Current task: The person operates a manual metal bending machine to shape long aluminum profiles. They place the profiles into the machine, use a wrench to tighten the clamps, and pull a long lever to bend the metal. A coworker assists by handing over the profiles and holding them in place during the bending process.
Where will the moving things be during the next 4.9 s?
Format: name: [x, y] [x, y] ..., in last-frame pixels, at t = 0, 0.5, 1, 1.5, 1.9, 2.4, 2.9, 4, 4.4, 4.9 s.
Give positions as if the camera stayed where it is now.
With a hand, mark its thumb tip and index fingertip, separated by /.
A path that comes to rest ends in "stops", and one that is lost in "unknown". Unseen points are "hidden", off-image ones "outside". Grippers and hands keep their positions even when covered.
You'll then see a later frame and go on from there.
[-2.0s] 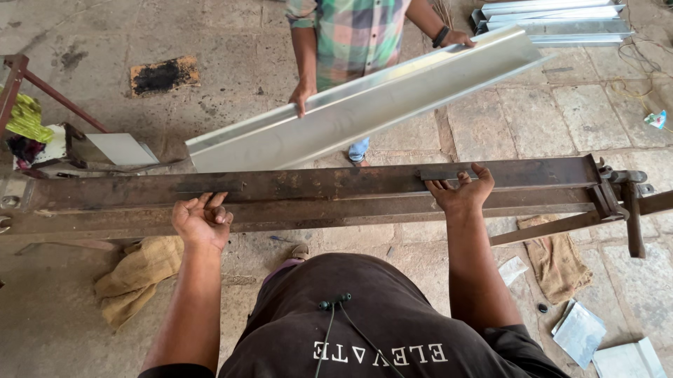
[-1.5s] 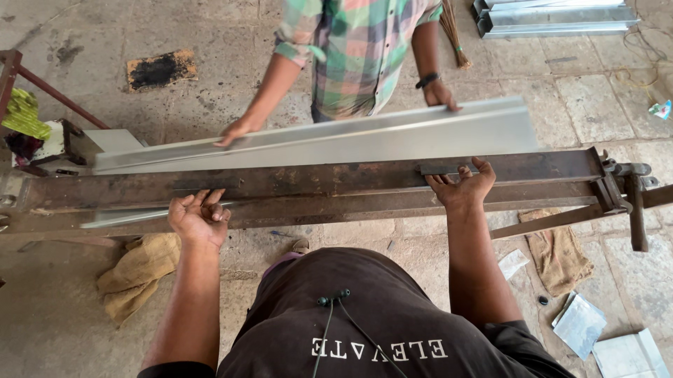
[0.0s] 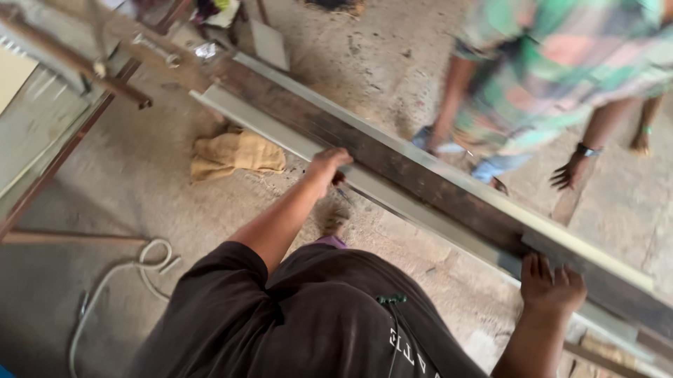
long brown bending lever bar with square-tube handles: [63, 53] [63, 53] [63, 53] [63, 53] [63, 53] outside outside outside outside outside
dark steel clamping beam: [442, 194] [349, 114] stops
long folded aluminum profile: [421, 215] [335, 132] stops
left hand: [343, 155]/[346, 154] [300, 222]/[304, 211] [134, 249]/[138, 238] [74, 221]/[84, 215] [2, 168]/[14, 168] [16, 25]/[20, 34] outside outside outside outside
right hand: [571, 269]/[558, 264] [497, 236]/[490, 231] [204, 259]/[211, 248] [141, 177]/[151, 163] [120, 21]/[140, 14] [96, 7]/[93, 19] [87, 39]/[102, 24] [193, 15]/[202, 43] [201, 18]/[212, 48] [221, 33]/[219, 55]

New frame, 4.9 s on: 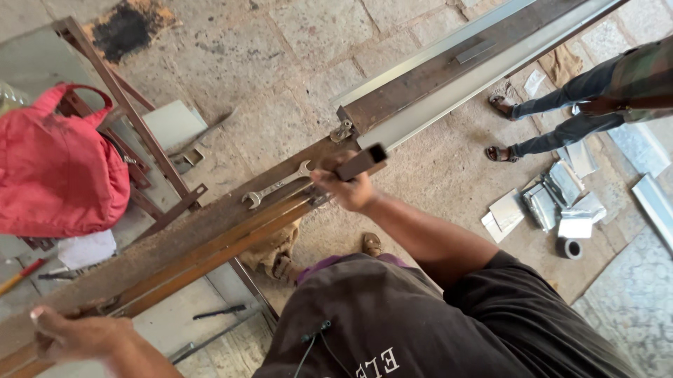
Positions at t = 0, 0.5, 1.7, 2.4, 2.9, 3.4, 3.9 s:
long brown bending lever bar with square-tube handles: [105, 311] [148, 280] [346, 174] [502, 104] [510, 110] [502, 96] [491, 91]
left hand: [37, 310]/[40, 316] [77, 286]/[96, 286] [136, 321]/[90, 329] [374, 232]/[337, 183] [279, 257]/[278, 248] [252, 248]/[249, 252] [252, 242]/[252, 249]
right hand: [314, 173]/[333, 187] [351, 175]/[363, 187] [538, 54]/[547, 58] [352, 191]/[360, 187] [382, 153]/[387, 161] [394, 151]/[397, 163] [389, 124]/[398, 145]

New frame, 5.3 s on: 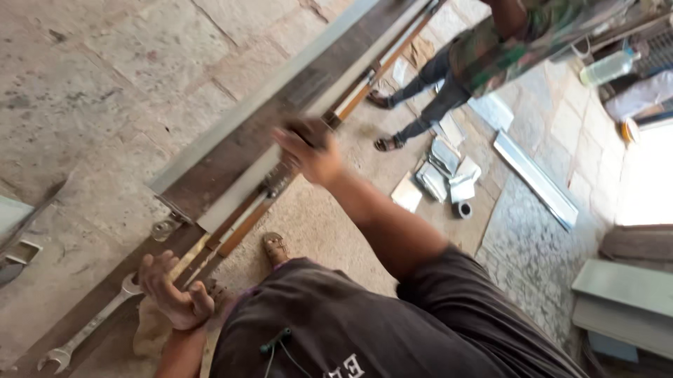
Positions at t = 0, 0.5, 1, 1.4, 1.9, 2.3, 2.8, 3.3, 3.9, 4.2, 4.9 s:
long brown bending lever bar with square-tube handles: [373, 76] [383, 73] [381, 68] [372, 76] [379, 73] [383, 61] [365, 61] [354, 62] [365, 70] [373, 76] [376, 57]
metal clamp nut: [164, 229] [164, 229] [164, 229] [164, 229] [182, 225] [190, 206] [183, 206] [185, 203] [203, 203] stops
left hand: [194, 278]/[174, 258] [213, 258]/[191, 230] [208, 262]/[183, 243] [175, 269]/[154, 263] [213, 236]/[181, 211] [155, 186]/[162, 191] [163, 205]/[165, 184] [176, 210]/[182, 186] [157, 181]/[143, 170] [148, 180]/[139, 170] [197, 208]/[195, 194]
right hand: [282, 139]/[289, 152] [312, 121]/[324, 134] [343, 116]/[347, 119] [335, 116]/[343, 133] [339, 108]/[349, 120] [346, 107]/[350, 114] [334, 111]/[345, 118] [332, 107]/[340, 114] [336, 108]/[341, 115] [338, 111]/[341, 119] [336, 106]/[345, 114]

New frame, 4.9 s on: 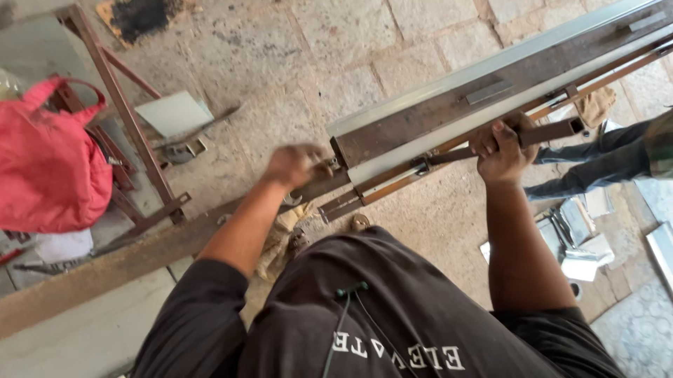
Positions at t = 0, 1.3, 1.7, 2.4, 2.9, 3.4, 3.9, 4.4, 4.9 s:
silver open-ended wrench: [261, 210] [261, 210] [261, 210] [261, 210] [261, 210] [261, 210] [253, 229] [300, 245] [315, 218]
long brown bending lever bar with square-tube handles: [569, 94] [569, 98] [569, 106] [569, 97] [594, 90] [598, 107] [601, 106] stops
metal clamp nut: [326, 167] [327, 168] [329, 180] [329, 180] [329, 180] [329, 180] [329, 180] [329, 180] [320, 180]
left hand: [314, 169]/[317, 157] [302, 158]/[318, 154] [313, 150]/[297, 132] [369, 200]/[358, 190] [307, 210]/[291, 197] [297, 210]/[282, 198] [282, 236]/[265, 214] [272, 222]/[275, 216] [314, 195]/[318, 197]
right hand: [501, 127]/[505, 137] [499, 131]/[503, 137] [496, 131]/[501, 138] [434, 171]/[449, 138] [444, 163]/[461, 129] [440, 162]/[435, 131] [428, 157]/[430, 129] [421, 155]/[425, 129] [417, 153]/[422, 129]

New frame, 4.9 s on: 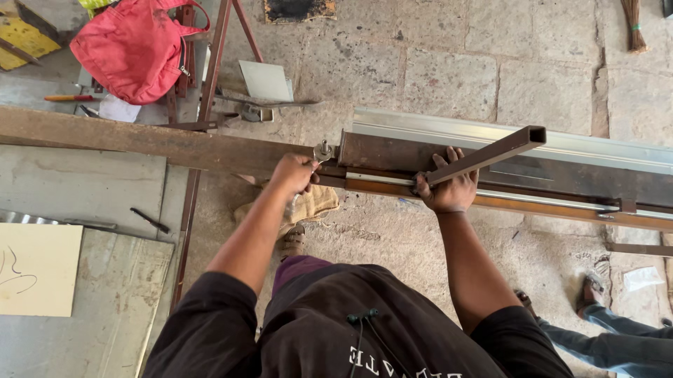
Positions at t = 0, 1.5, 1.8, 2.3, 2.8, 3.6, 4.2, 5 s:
silver open-ended wrench: [303, 178] [307, 177] [324, 181] [298, 126] [295, 178] [291, 150] [302, 173] [287, 158]
left hand: [315, 164]/[318, 170] [315, 174]/[315, 161] [330, 174]/[332, 172] [300, 127]/[314, 135] [310, 172]/[306, 165] [298, 154]/[310, 153] [310, 174]/[312, 167] [293, 164]/[304, 151]
right hand: [419, 173]/[437, 157] [419, 173]/[437, 158] [419, 173]/[437, 158] [419, 176]/[437, 162] [421, 177]/[437, 164] [423, 172]/[436, 168] [422, 172]/[432, 172] [416, 170]/[431, 165]

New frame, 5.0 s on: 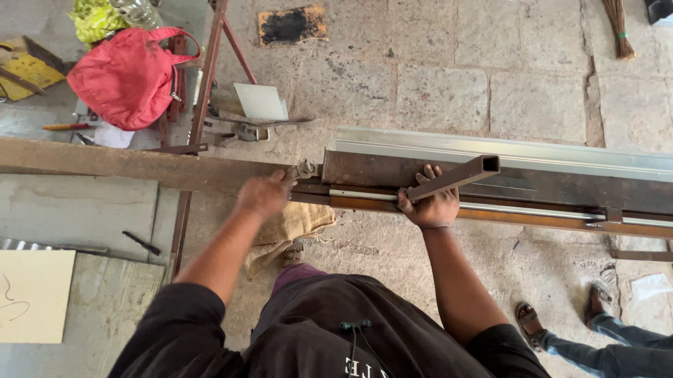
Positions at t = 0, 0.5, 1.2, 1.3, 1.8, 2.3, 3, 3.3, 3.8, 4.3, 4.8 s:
silver open-ended wrench: [271, 183] [284, 156] [279, 196] [273, 193] [270, 185] [287, 157] [252, 177] [287, 196] [278, 187] [284, 159] [241, 179]
metal clamp nut: [306, 169] [311, 177] [310, 166] [309, 169] [308, 172] [318, 172] [315, 172] [315, 172] [310, 170] [313, 172] [321, 172]
left hand: [278, 188]/[290, 174] [287, 156]/[306, 161] [285, 202]/[286, 174] [280, 196]/[286, 175] [276, 186]/[290, 171] [302, 173]/[298, 159] [265, 176]/[282, 162] [293, 200]/[296, 186] [296, 189]/[301, 179] [296, 165]/[296, 154] [263, 181]/[257, 167]
right hand: [400, 190]/[415, 184] [406, 193]/[421, 178] [403, 188]/[420, 180] [403, 188]/[421, 177] [405, 192]/[421, 179] [415, 193]/[431, 181] [410, 194]/[427, 179] [410, 191]/[421, 188] [406, 193]/[423, 182] [411, 194]/[423, 188] [413, 195]/[430, 181]

